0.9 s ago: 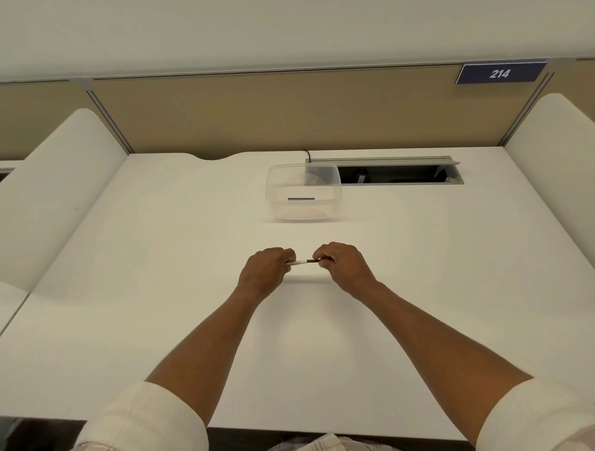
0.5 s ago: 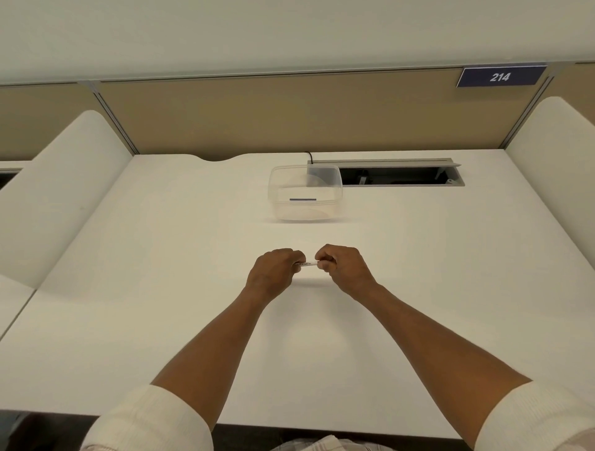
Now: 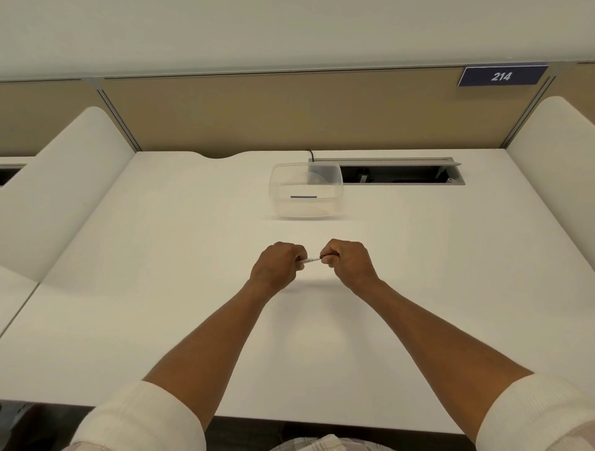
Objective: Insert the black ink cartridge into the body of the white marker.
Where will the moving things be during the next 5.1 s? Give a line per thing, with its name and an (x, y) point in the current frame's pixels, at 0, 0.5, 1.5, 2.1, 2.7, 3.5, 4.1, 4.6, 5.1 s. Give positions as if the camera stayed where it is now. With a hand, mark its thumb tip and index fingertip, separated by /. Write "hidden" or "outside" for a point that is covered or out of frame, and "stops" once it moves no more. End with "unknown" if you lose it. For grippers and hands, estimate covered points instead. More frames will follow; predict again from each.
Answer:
white marker with black ends: (304, 261) (305, 263) (305, 259) (294, 261) (294, 263) (292, 254) (294, 254) (295, 247) (297, 253)
left hand: (297, 263)/(301, 263) (297, 264)/(302, 266) (298, 258)/(302, 259) (296, 262)/(295, 260) (295, 262)/(295, 261) (291, 254)/(291, 253) (294, 255)/(294, 254) (297, 247)/(297, 247) (299, 252)/(300, 253)
right hand: (326, 261)/(323, 262) (330, 258)/(330, 265) (326, 252)/(330, 263) (319, 259)/(324, 266) (319, 256)/(325, 272) (316, 251)/(320, 257) (319, 251)/(323, 259) (321, 238)/(325, 260) (326, 248)/(327, 263)

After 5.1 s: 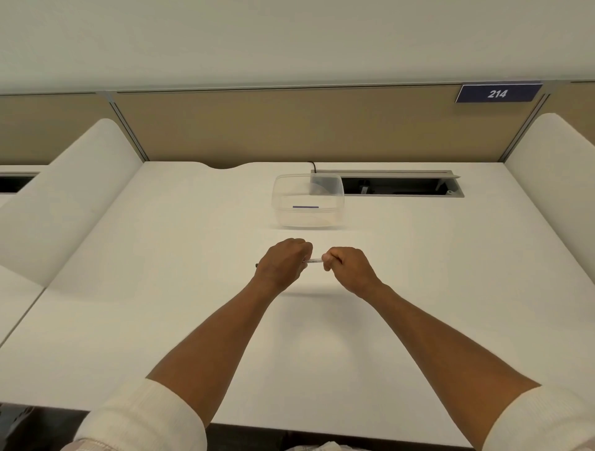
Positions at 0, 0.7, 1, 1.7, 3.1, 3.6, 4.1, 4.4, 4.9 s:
white marker with black ends: (298, 261) (298, 266) (300, 268) (303, 263) (323, 251) (326, 260) (324, 266) (325, 270) (325, 271)
left hand: (300, 260)/(301, 261) (299, 266)/(300, 265) (300, 267)/(302, 266) (302, 262)/(304, 262) (306, 248)/(297, 238) (311, 251)/(306, 239) (319, 251)/(317, 237) (323, 254)/(323, 240) (323, 254)/(326, 241)
right hand: (327, 257)/(328, 271) (322, 266)/(326, 271) (325, 267)/(328, 280) (326, 263)/(332, 269) (339, 258)/(338, 264) (343, 276)/(344, 279) (331, 284)/(331, 271) (328, 288)/(331, 272) (325, 288)/(329, 267)

